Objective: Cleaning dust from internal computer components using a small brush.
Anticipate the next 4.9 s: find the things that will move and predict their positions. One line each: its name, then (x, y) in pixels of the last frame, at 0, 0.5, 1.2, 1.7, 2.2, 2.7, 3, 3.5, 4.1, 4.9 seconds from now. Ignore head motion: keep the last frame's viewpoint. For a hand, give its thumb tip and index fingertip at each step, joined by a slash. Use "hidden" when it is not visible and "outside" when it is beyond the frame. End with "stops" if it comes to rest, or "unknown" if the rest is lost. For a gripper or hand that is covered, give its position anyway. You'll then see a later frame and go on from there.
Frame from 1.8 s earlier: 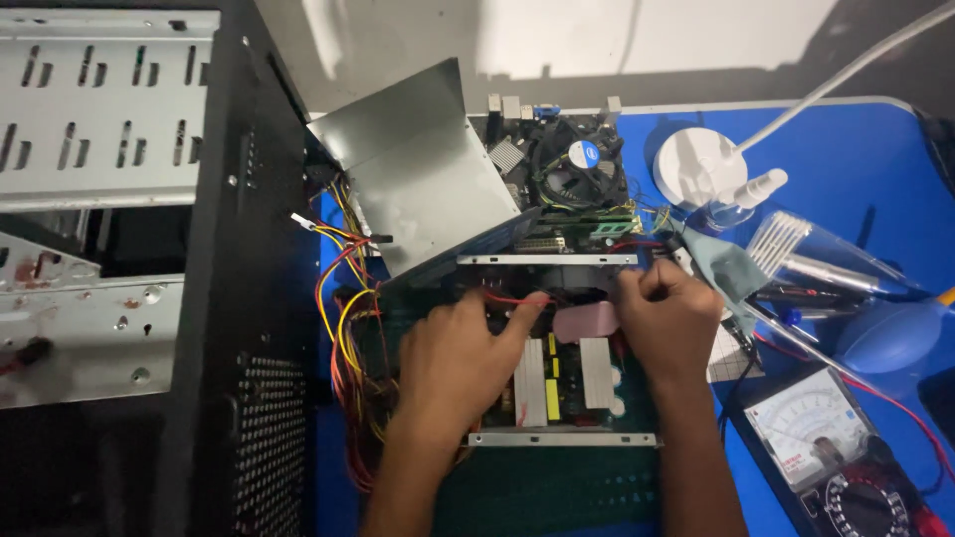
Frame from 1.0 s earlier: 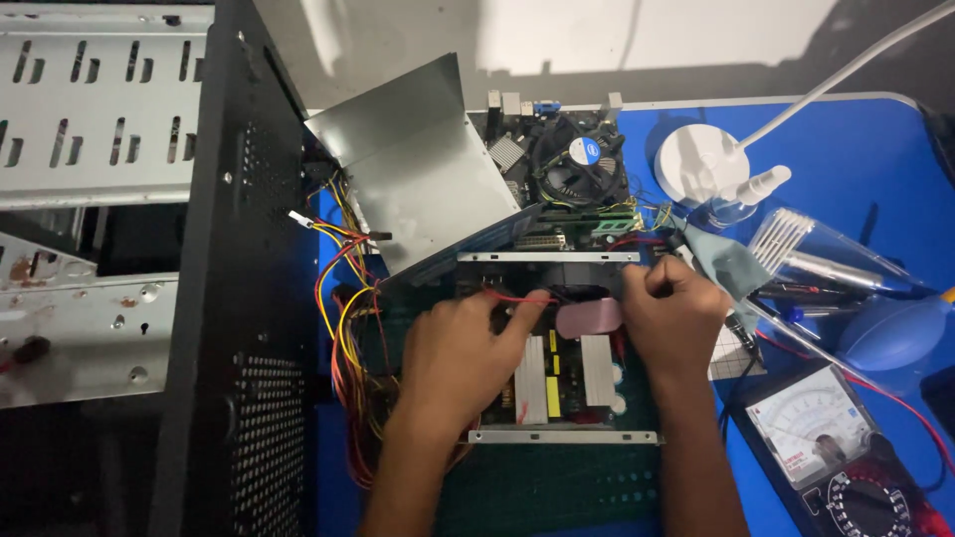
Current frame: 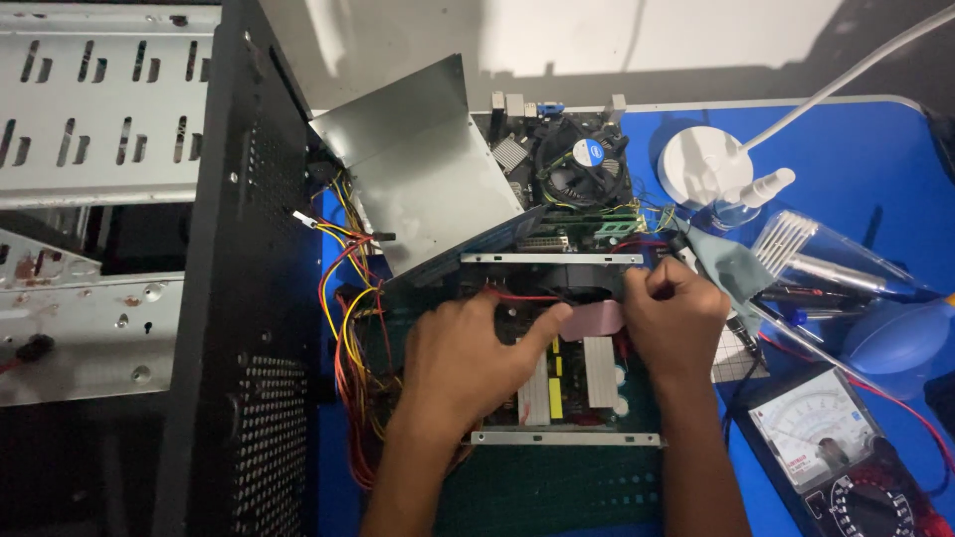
left hand: (562, 302)/(508, 332) (563, 288)/(508, 335) (553, 283)/(504, 335) (552, 279)/(499, 341) stops

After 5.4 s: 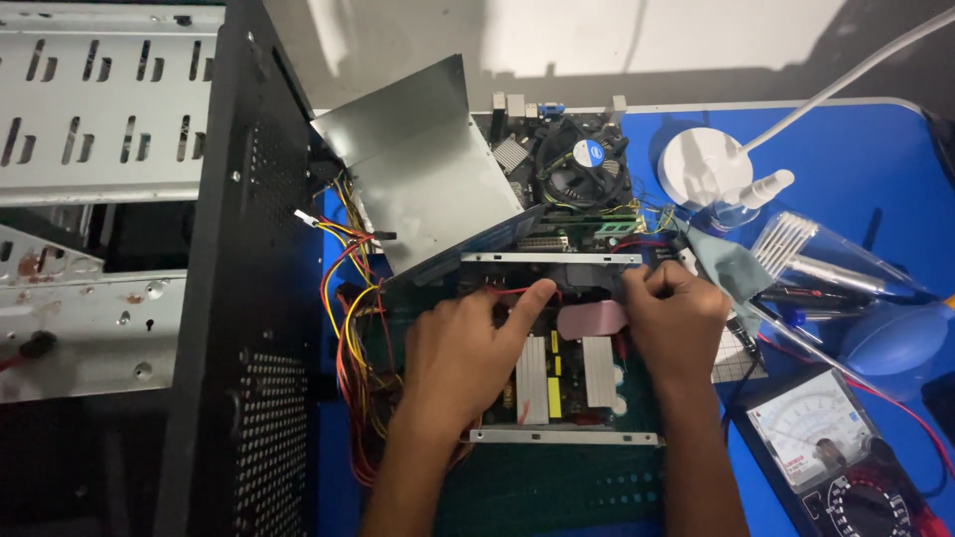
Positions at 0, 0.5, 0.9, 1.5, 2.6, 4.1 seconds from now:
left hand: (549, 278)/(505, 339) (548, 278)/(505, 337) (551, 278)/(506, 335) (553, 277)/(506, 340) (565, 310)/(507, 334) (539, 299)/(505, 331)

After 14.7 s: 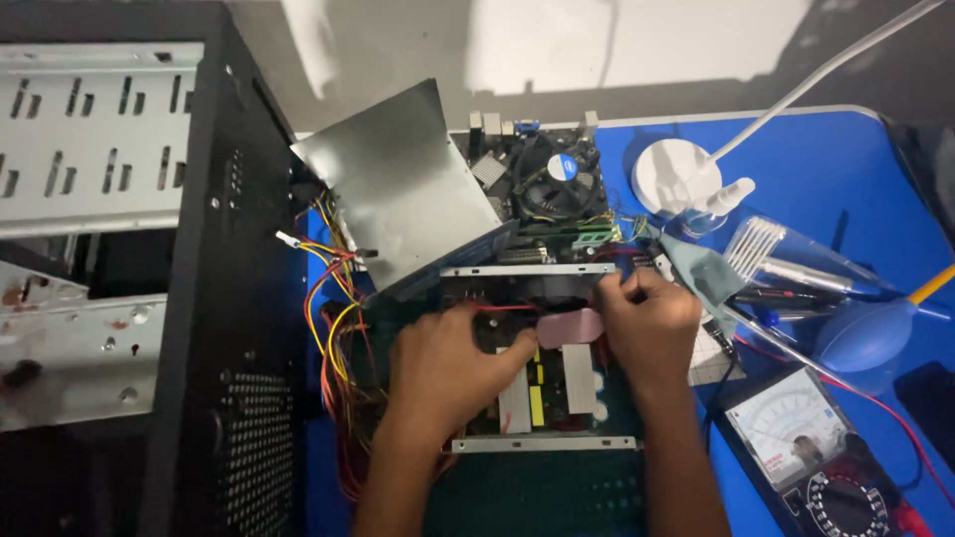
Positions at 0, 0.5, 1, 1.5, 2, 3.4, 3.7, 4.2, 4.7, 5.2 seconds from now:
left hand: (540, 330)/(487, 340) (535, 327)/(491, 340) (541, 331)/(489, 338) (538, 331)/(489, 340) (536, 328)/(485, 339) (534, 328)/(489, 342) (535, 329)/(488, 342) (538, 328)/(487, 339) (518, 308)/(488, 338) (535, 323)/(487, 341)

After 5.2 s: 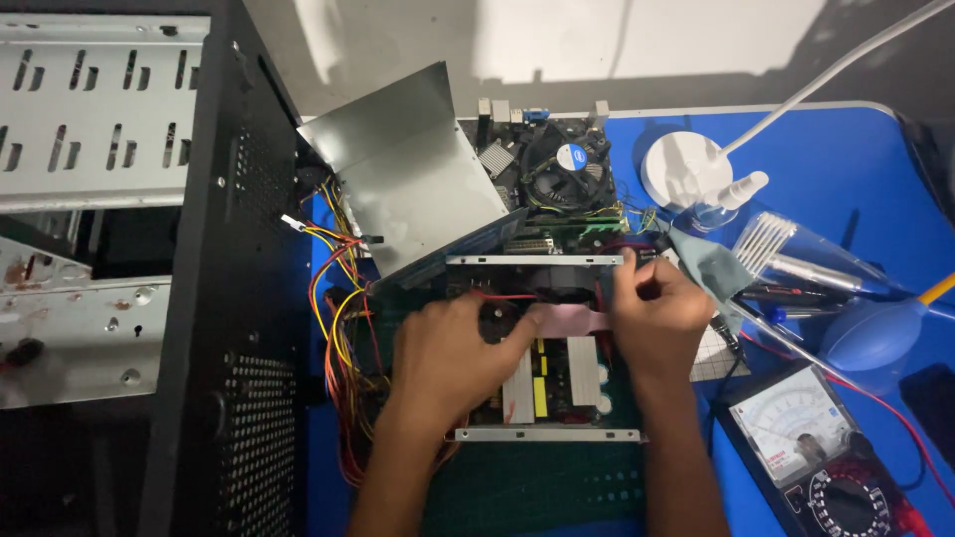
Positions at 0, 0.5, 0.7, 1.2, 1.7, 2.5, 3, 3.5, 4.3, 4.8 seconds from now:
small pink brush: (588, 321) (586, 321) (584, 322) (580, 317) (584, 319) (595, 316) (592, 316) (595, 313) (596, 306) (601, 306)
left hand: (541, 313)/(492, 331) (528, 300)/(490, 333) (526, 302)/(488, 331) (519, 309)/(490, 330) (517, 304)/(488, 330) (488, 296)/(484, 328) (492, 293)/(485, 331) (515, 305)/(488, 328) stops
right hand: (627, 255)/(633, 293) (625, 265)/(624, 294) (628, 263)/(615, 285) (612, 272)/(614, 297) (623, 259)/(623, 270) (629, 270)/(635, 269) (614, 276)/(622, 270) (672, 246)/(663, 248) (642, 248)/(630, 244) (648, 253)/(633, 250)

